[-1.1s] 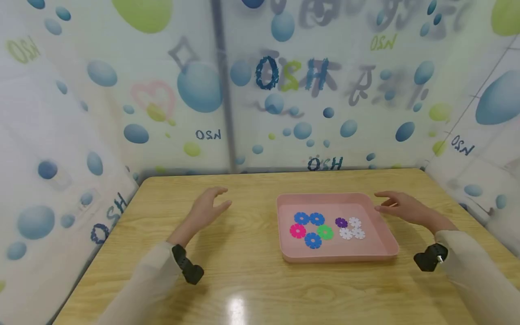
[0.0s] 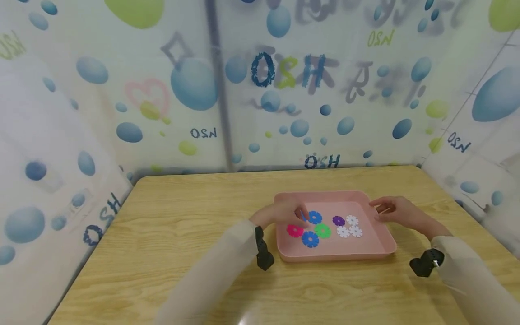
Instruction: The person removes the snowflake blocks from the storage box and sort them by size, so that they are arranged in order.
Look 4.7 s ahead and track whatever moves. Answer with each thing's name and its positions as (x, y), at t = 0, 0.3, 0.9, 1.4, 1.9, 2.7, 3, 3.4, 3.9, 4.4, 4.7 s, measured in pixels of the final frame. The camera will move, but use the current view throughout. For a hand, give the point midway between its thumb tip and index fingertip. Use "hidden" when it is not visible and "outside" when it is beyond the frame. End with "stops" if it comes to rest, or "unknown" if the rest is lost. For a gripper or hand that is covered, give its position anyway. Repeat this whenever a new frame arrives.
blue snowflake block: (310, 239) (310, 239) (310, 239) (312, 239) (313, 239) (300, 226) (275, 220) (262, 224) (262, 228) stops
left hand: (303, 223) (305, 232) (307, 240) (307, 240) (307, 238) (296, 220) (272, 216) (258, 220) (257, 223) stops

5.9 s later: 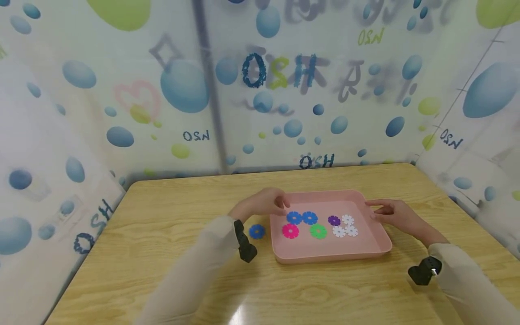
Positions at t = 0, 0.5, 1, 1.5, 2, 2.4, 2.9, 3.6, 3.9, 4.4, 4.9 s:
pink snowflake block: (290, 231) (290, 231) (290, 231) (290, 231) (291, 231) (291, 231) (287, 228) (274, 216) (257, 213) (238, 225) (239, 233)
left hand: (283, 211) (293, 223) (290, 231) (287, 233) (287, 233) (287, 231) (285, 223) (270, 210) (252, 207) (233, 220) (234, 227)

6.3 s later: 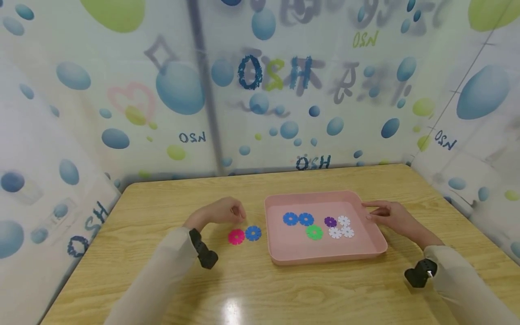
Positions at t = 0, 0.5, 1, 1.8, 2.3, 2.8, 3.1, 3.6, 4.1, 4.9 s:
blue snowflake block: (291, 218) (291, 218) (291, 218) (291, 218) (291, 218) (291, 218) (291, 219) (290, 219) (289, 222) (277, 216)
left hand: (238, 220) (261, 210) (281, 210) (291, 214) (290, 217) (289, 219) (290, 219) (287, 220) (287, 219) (276, 211)

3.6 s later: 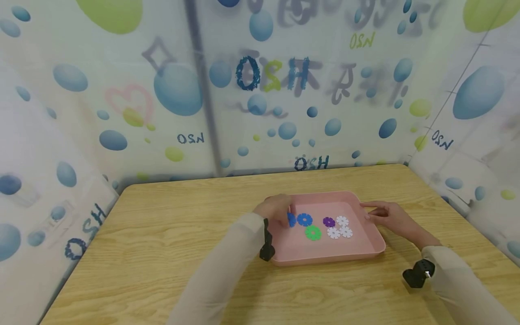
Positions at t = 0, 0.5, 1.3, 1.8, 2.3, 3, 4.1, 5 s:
blue snowflake block: (288, 219) (287, 222) (276, 217) (259, 211) (232, 218) (215, 236) (218, 241) (219, 241)
left hand: (286, 220) (286, 220) (275, 212) (257, 207) (229, 214) (212, 231) (216, 237) (243, 215)

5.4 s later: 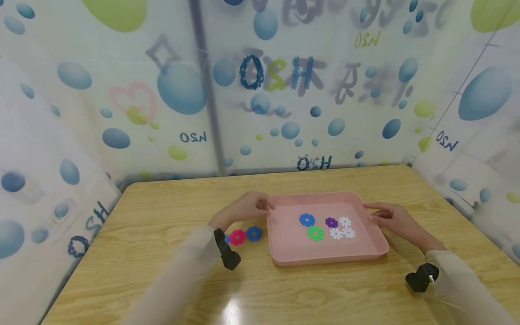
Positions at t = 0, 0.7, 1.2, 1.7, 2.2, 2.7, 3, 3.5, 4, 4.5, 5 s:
blue snowflake block: (307, 219) (307, 219) (307, 219) (307, 219) (307, 219) (304, 218) (304, 218) (302, 219) (294, 212) (278, 208) (257, 211)
left hand: (267, 212) (294, 215) (305, 217) (307, 220) (306, 222) (302, 219) (302, 218) (300, 216) (291, 209) (276, 204) (254, 207)

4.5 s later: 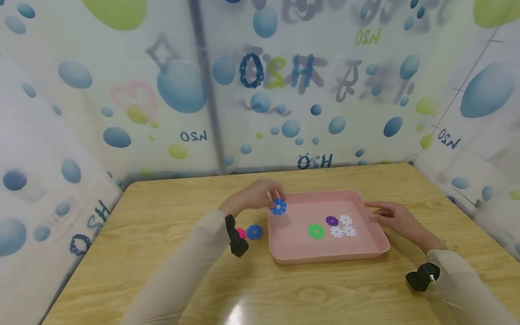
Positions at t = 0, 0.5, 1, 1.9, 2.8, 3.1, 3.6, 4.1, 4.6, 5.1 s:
blue snowflake block: (278, 207) (257, 210) (243, 212) (210, 231) (203, 244) stops
left hand: (276, 203) (255, 206) (240, 209) (208, 227) (202, 240) (202, 240) (204, 235) (232, 222) (269, 214) (294, 219)

